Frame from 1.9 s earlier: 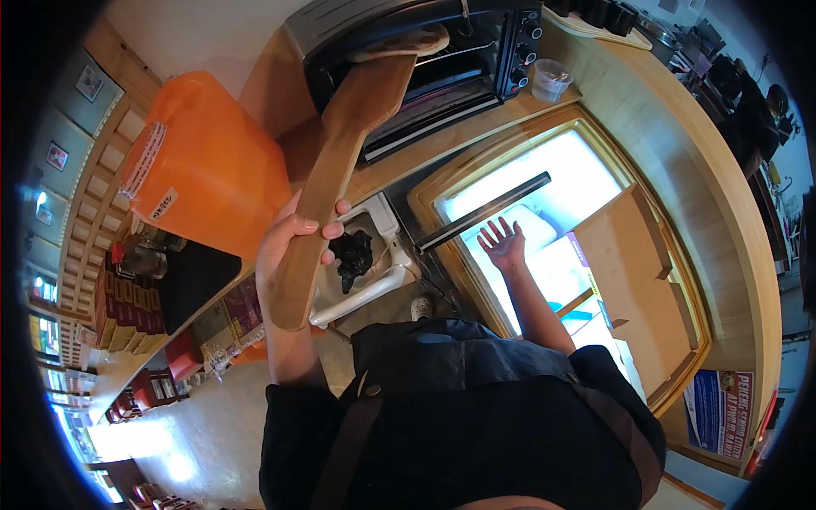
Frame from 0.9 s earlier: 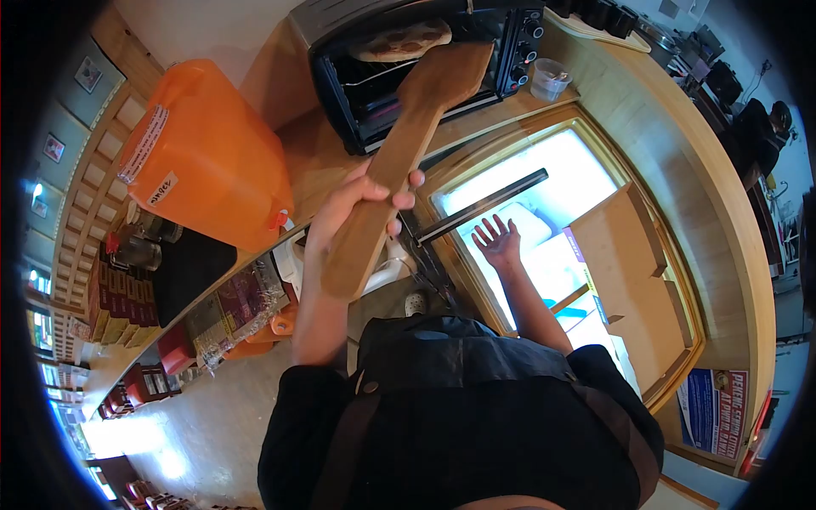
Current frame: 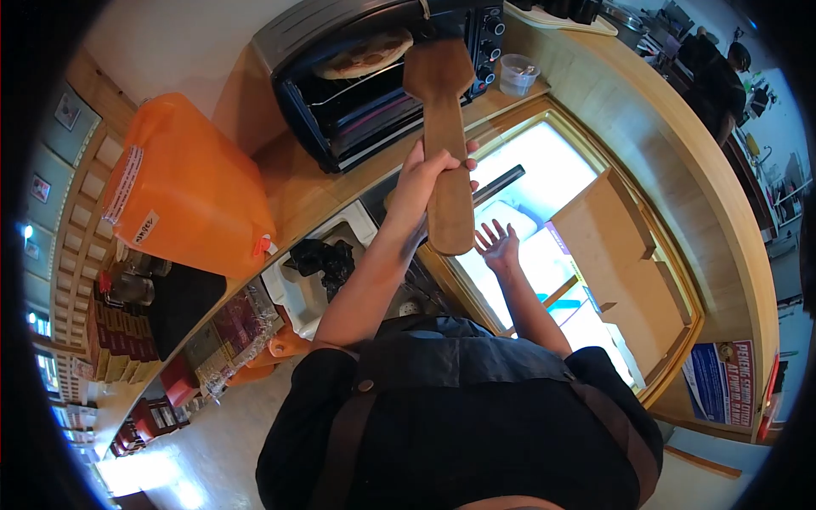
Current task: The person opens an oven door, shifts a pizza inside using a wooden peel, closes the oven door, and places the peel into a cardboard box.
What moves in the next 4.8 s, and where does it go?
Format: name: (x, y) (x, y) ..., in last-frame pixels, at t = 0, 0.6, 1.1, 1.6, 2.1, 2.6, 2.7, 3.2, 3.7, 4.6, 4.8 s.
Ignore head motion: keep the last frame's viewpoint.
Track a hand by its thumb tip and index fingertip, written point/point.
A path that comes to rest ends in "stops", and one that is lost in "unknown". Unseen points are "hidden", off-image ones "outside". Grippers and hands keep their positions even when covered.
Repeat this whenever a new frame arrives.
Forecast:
wooden pizza peel: (444, 130) (431, 142) (309, 193) (288, 165) (289, 167) (297, 190) (302, 178) (333, 137) (398, 128) (411, 127) (406, 134)
left hand: (454, 160)/(457, 136) (436, 177)/(444, 141) (291, 250)/(311, 205) (267, 213)/(295, 171) (269, 208)/(297, 170) (277, 242)/(301, 198) (280, 224)/(304, 186) (330, 163)/(348, 138) (421, 150)/(411, 126) (434, 139)/(438, 122) (426, 146)/(441, 138)
right hand: (508, 224)/(492, 221) (501, 223)/(485, 220) (488, 221)/(471, 219) (489, 225)/(473, 222) (486, 223)/(469, 220) (485, 225)/(467, 223) (483, 223)/(465, 222) (486, 227)/(469, 224) (500, 232)/(484, 227) (495, 232)/(477, 229) (494, 232)/(475, 229)

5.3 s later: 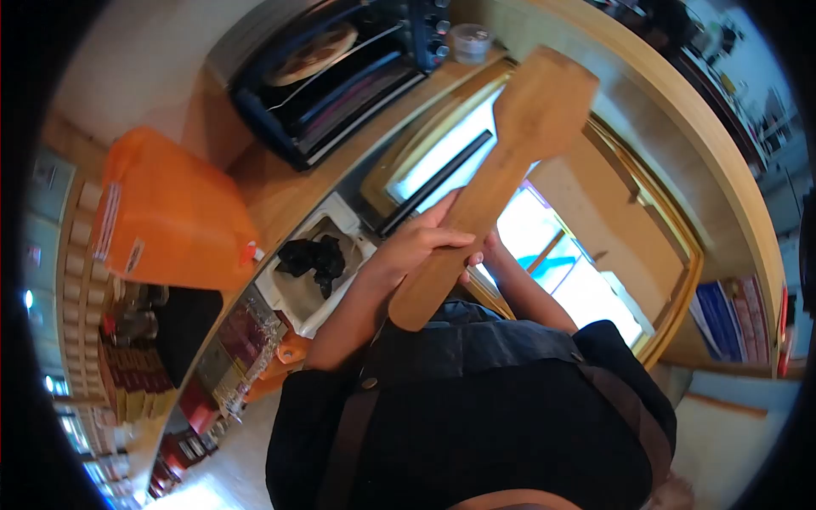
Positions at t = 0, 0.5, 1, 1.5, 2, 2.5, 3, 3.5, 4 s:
wooden pizza peel: (500, 178) (592, 248) (607, 264) (619, 254) stops
glass oven door with bar handle: (400, 153) (400, 153) (400, 153) (400, 153) (371, 143) (327, 64) (310, 63) (340, 67) (354, 65)
left hand: (474, 232)/(483, 195) (579, 273)/(581, 257) (574, 283)/(574, 254) (363, 248)/(381, 235) (358, 228)/(382, 221) (272, 133)/(284, 112) (290, 104)/(293, 83) (340, 42)/(334, 29) (349, 33)/(333, 35)
right hand: (473, 205)/(453, 203) (572, 266)/(565, 266) (594, 296)/(584, 286) (510, 147)/(511, 134) (364, 23)/(377, 21) (378, 4)/(388, 4) (367, 35)/(368, 35) (368, 41)/(370, 34) (374, 44)/(368, 29)

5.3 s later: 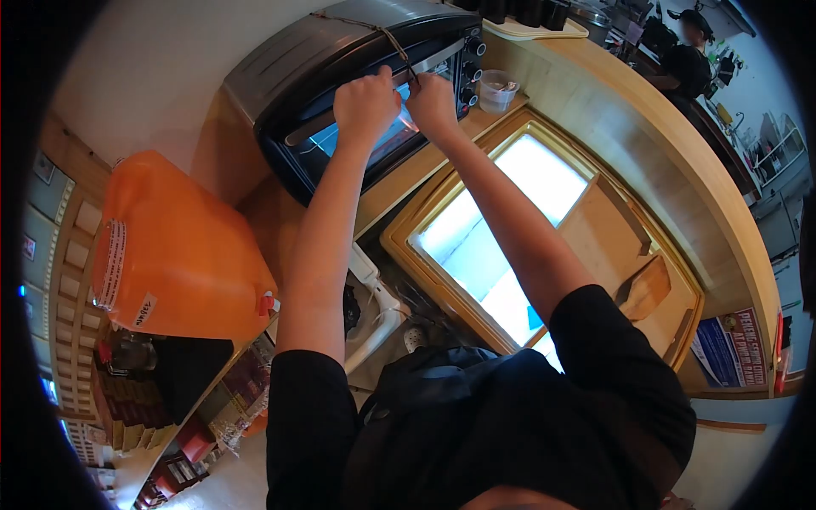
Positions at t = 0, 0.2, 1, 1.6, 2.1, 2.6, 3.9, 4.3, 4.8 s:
glass oven door with bar handle: (380, 125) (390, 111) (401, 114) stops
left hand: (392, 92)/(382, 85) (392, 91)/(381, 86) (417, 81)/(383, 88) (425, 86)/(388, 63) (645, 378)/(659, 342) (625, 408)/(637, 389) stops
right hand: (412, 87)/(413, 90) (385, 131)/(386, 136) (660, 373)/(664, 371) (621, 431)/(628, 440) (654, 353)/(661, 327) (614, 378)/(605, 363) (594, 358)/(588, 348) (586, 354)/(583, 345) (619, 369)/(604, 365)

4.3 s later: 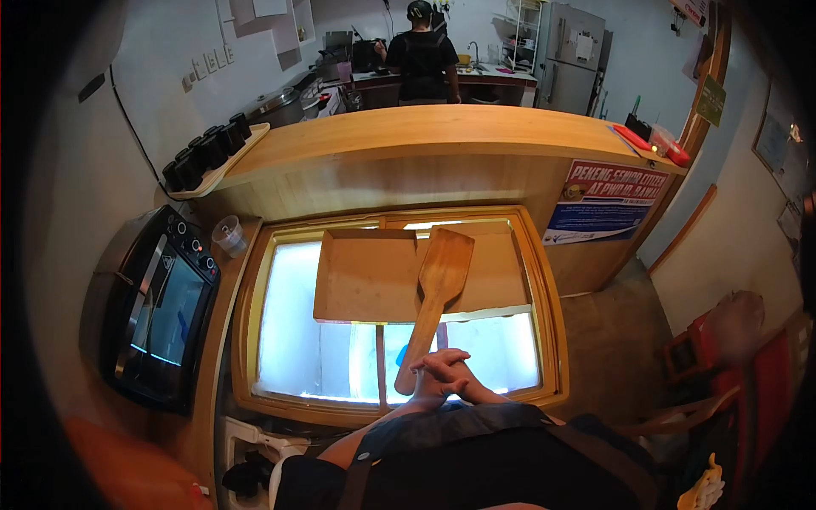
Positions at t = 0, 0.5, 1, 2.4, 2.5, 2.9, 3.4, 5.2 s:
right hand: (422, 366)/(417, 362) (426, 363)/(416, 370) (427, 358)/(418, 364) (425, 359)/(417, 360) (426, 358)/(418, 361) (424, 363)/(416, 364) (426, 361)/(416, 361) (436, 357)/(432, 351)

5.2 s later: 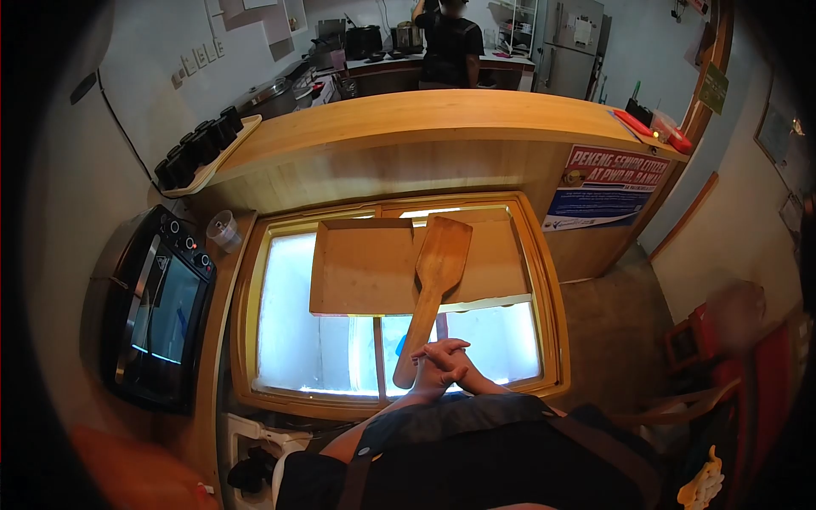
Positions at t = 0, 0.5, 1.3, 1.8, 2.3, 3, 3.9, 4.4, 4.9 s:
right hand: (434, 349)/(430, 343) (429, 355)/(418, 351) (429, 354)/(416, 358) (431, 354)/(418, 353) (430, 357)/(419, 356) (425, 353)/(417, 354) (429, 370)/(418, 354) (423, 356)/(420, 354) (425, 349)/(420, 356)

